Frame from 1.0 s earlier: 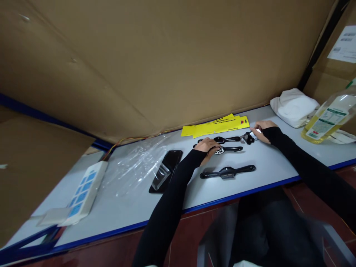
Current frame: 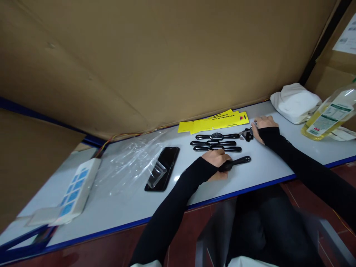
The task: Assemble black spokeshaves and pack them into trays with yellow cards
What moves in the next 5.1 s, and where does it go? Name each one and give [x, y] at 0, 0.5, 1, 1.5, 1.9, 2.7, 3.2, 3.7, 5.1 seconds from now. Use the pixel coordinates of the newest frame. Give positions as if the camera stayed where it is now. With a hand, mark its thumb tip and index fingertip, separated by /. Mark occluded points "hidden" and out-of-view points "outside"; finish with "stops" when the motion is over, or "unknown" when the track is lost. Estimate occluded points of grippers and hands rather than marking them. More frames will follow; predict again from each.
black spokeshave: [226, 165] [226, 151] [223, 143] [228, 145] [225, 143] [222, 140] stops
left hand: [227, 168]/[231, 164] [230, 145]/[231, 147] [228, 138]/[227, 137] [236, 146]/[234, 141] [234, 145]/[229, 141] [232, 142]/[227, 137] stops
right hand: [253, 124]/[255, 123] [250, 122]/[251, 122] [227, 144]/[227, 140] [232, 141]/[230, 142] [231, 144]/[229, 144] [230, 148]/[228, 141] [229, 151]/[234, 149] stops

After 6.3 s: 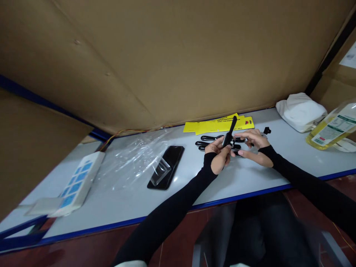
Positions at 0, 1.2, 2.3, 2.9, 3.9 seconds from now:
left hand: [236, 144]/[232, 138] [240, 150]/[238, 142] [239, 149]/[236, 141] [240, 149]/[238, 142] [234, 142]/[237, 137]
right hand: [237, 153]/[234, 138] [236, 149]/[234, 151] [236, 151]/[236, 145] [238, 147]/[236, 147] [240, 138]/[250, 146]

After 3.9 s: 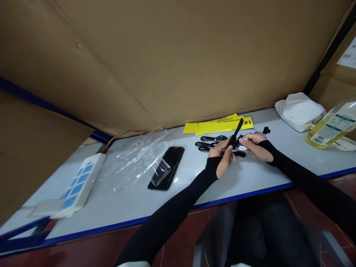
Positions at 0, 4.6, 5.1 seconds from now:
black spokeshave: [233, 142] [226, 157] [226, 157]
clear plastic tray: [161, 172] hidden [133, 172]
right hand: [239, 138]/[249, 146] [250, 135]/[253, 136] [249, 138]/[251, 137]

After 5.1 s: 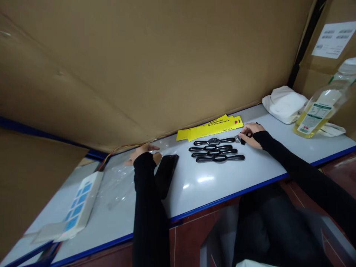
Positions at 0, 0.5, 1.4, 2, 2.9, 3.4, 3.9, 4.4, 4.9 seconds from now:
black spokeshave: [220, 158] [221, 157] [212, 154] [207, 152] [214, 149] [219, 151] [215, 145] [215, 140] [216, 141]
clear plastic tray: [128, 185] [121, 196] stops
steel spokeshave blade: hidden hidden hidden hidden [242, 138] [240, 131] [216, 142] [216, 137] [218, 138]
left hand: [161, 151]/[157, 151] [217, 153]/[215, 150] unknown
right hand: [240, 136]/[243, 135] [242, 140]/[241, 136] [239, 141]/[241, 133] [243, 142]/[246, 134] [242, 139]/[242, 133] [239, 129]/[242, 128] [213, 141]/[217, 138] [216, 138]/[220, 137] [217, 143]/[221, 139]

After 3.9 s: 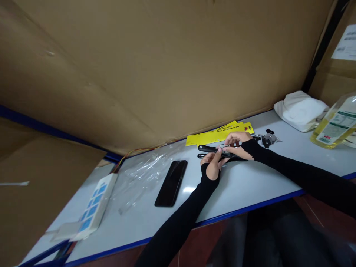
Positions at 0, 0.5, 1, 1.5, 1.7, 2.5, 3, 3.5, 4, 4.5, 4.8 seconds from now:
black cap plate: hidden hidden hidden hidden hidden [268, 131] [271, 131] [235, 140] [227, 152] stops
left hand: [223, 148]/[220, 152] [223, 142]/[222, 143] [225, 144]/[223, 143] [227, 145]/[224, 146] [227, 145]/[224, 145] [225, 147]/[223, 146] [226, 147]/[224, 147] [227, 148]/[225, 147] [226, 146]/[223, 151] stops
right hand: [222, 148]/[226, 145] [226, 145]/[229, 144] [227, 151]/[231, 147] [228, 152]/[230, 147] [227, 152]/[230, 147] [268, 130]/[265, 126] [270, 134]/[269, 130] [236, 144]/[236, 145] [234, 153]/[229, 155] [231, 153]/[233, 150] [230, 152]/[232, 149]

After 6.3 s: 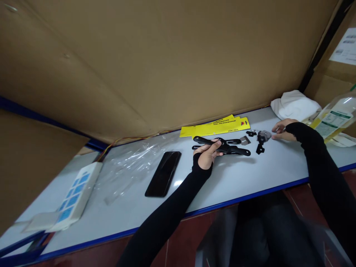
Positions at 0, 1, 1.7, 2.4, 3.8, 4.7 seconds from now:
small metal screw: [273, 136] [242, 135] [229, 149] stops
left hand: [222, 141]/[218, 140] [224, 143]/[220, 141] [230, 147]/[225, 145] [229, 147]/[225, 146] [230, 148]/[227, 147] [228, 146]/[224, 146]
right hand: [273, 137]/[274, 134] [238, 140]/[236, 141] [230, 149]/[231, 152] [226, 153]/[232, 155] [227, 152]/[232, 151] [231, 150]/[232, 151]

